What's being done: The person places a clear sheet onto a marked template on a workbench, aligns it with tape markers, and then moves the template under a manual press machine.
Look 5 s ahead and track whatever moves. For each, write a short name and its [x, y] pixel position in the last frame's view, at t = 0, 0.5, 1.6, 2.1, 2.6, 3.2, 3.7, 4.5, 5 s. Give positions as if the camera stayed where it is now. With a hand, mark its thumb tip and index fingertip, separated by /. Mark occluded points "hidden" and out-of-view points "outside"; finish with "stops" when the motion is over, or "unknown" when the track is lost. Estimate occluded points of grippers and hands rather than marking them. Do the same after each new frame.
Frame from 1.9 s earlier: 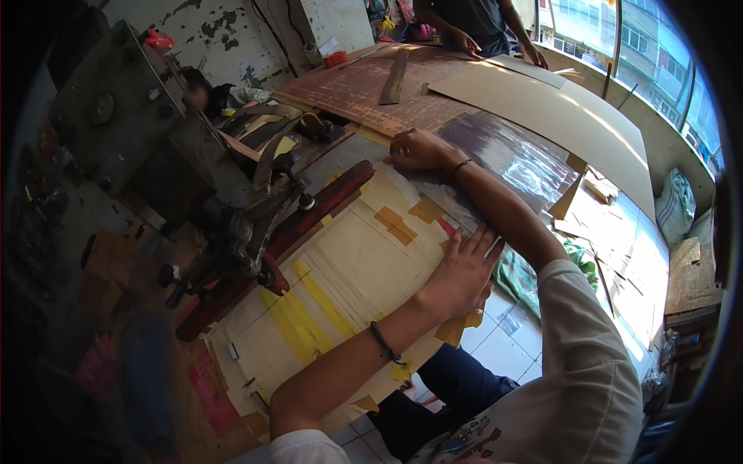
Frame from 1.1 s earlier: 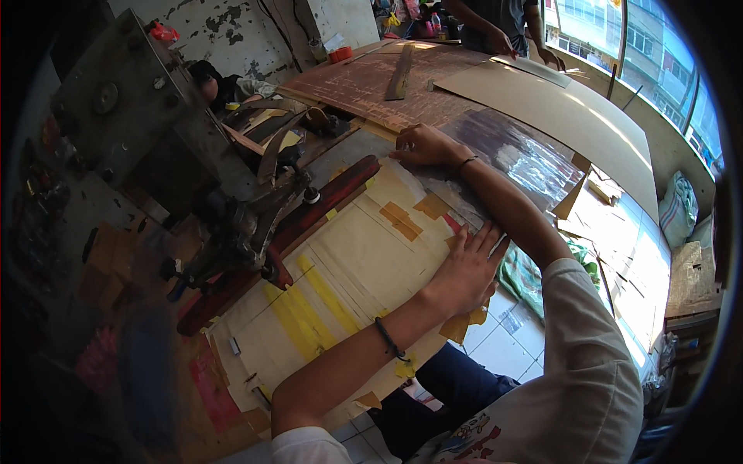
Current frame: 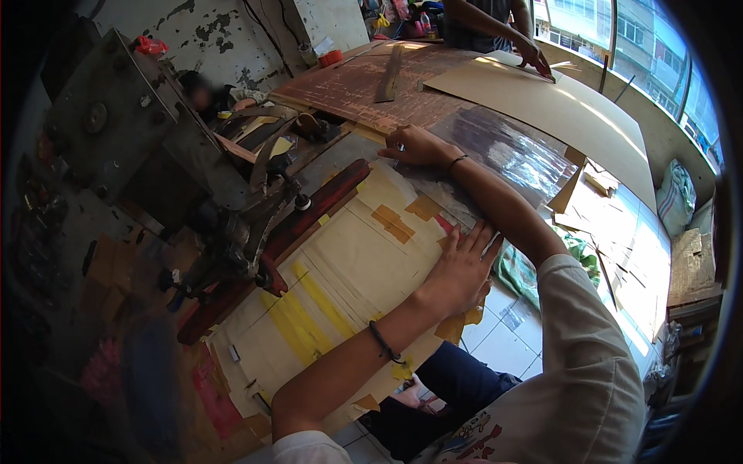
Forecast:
clear plastic sheet: [491, 171] [491, 171] [491, 171] [489, 172] [493, 180] [499, 172] [524, 213] [518, 215] [512, 297]
left hand: [488, 282]/[497, 231] [488, 282]/[497, 234] [488, 282]/[497, 231] [487, 281]/[497, 233] [487, 277]/[498, 231] [486, 274]/[498, 228] [486, 279]/[495, 254] [487, 174]/[487, 183] [488, 197]/[473, 167]
right hand: [381, 155]/[390, 151] [382, 155]/[391, 152] [382, 155]/[391, 151] [388, 151]/[394, 154] [404, 160]/[411, 159] [545, 222]/[543, 217] [541, 269]/[538, 274] [543, 229]/[530, 243] [535, 366]/[540, 368]

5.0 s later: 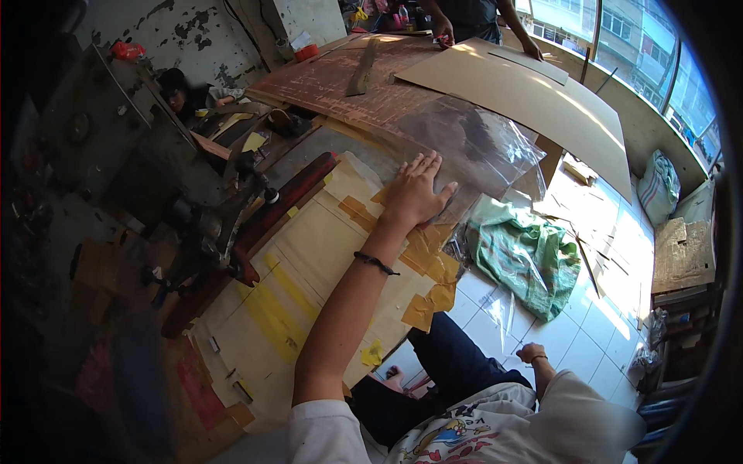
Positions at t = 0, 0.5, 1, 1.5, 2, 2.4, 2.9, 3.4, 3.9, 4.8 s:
clear plastic sheet: [490, 284] [489, 293] [475, 295] [463, 323] [392, 413] [320, 348] [308, 319] [296, 309] [298, 307] [300, 319]
left hand: [454, 186]/[439, 157] [472, 212]/[452, 166] [485, 202]/[459, 159] [505, 354]/[497, 330] [293, 436]/[288, 426] [298, 366]/[266, 341] [257, 319]/[232, 304] [250, 311]/[219, 297] [246, 314]/[215, 298] [217, 328]/[217, 325]
right hand: [516, 352]/[522, 354] [535, 334]/[532, 347] [516, 305]/[513, 316] [494, 313]/[508, 311] [463, 335]/[464, 301] [326, 278]/[310, 257] [304, 274]/[288, 252] [293, 261]/[282, 244] [294, 257]/[288, 230] [306, 269]/[296, 255]

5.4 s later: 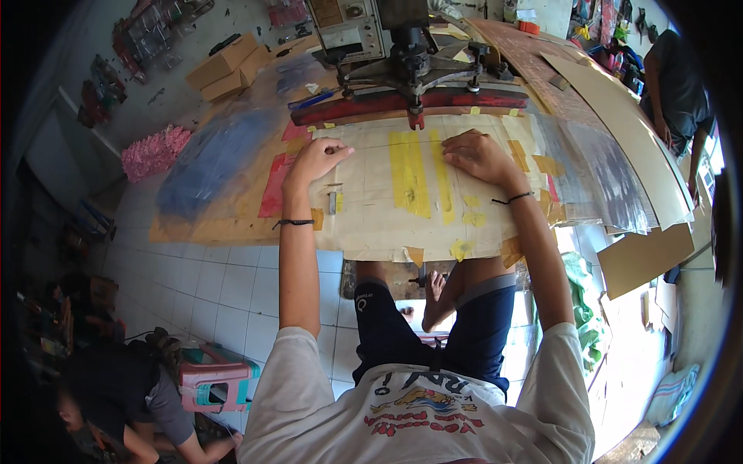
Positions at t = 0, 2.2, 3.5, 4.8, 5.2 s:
left hand: [353, 152]/[344, 153] [416, 312]/[412, 293] [401, 303]/[391, 294] [392, 300]/[405, 307] [346, 167]/[357, 165]
right hand: [451, 157]/[449, 151] [444, 322]/[449, 310] [440, 313]/[449, 300] [433, 264]/[428, 247] [426, 194]/[431, 162]

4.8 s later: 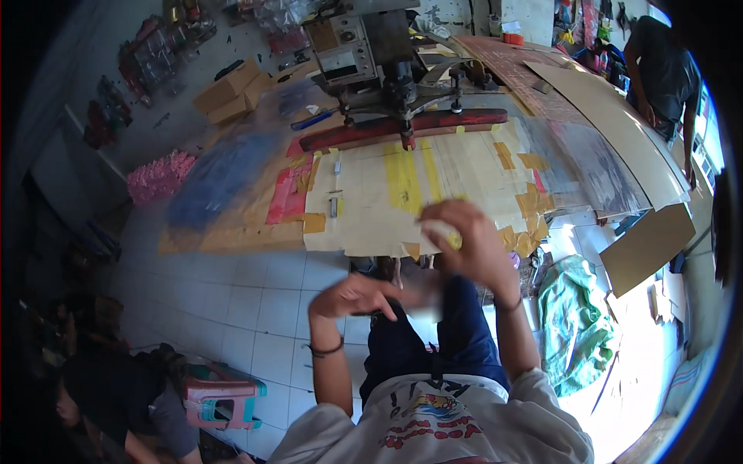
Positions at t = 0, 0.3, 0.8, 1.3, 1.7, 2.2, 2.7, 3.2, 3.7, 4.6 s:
clear plastic sheet: [409, 203] [404, 207] [424, 197] [423, 196] [424, 196] [420, 206] [419, 208] [421, 206] [418, 207] [416, 188]
left hand: [392, 296]/[405, 305] [346, 177]/[356, 175] [396, 179]/[384, 157] [406, 191]/[393, 162] [388, 179]/[391, 169] [390, 201]/[400, 176] [378, 206]/[378, 179] [373, 203]/[368, 179] [387, 204]/[383, 179] [370, 169]/[364, 154]
right hand: [427, 256]/[422, 242] [419, 198]/[423, 170] [456, 175]/[457, 157] [456, 193]/[452, 158] [457, 188]/[448, 163] [437, 194]/[423, 176] [450, 203]/[455, 175] [481, 197]/[489, 171] [443, 203]/[446, 176] [449, 162]/[448, 146]

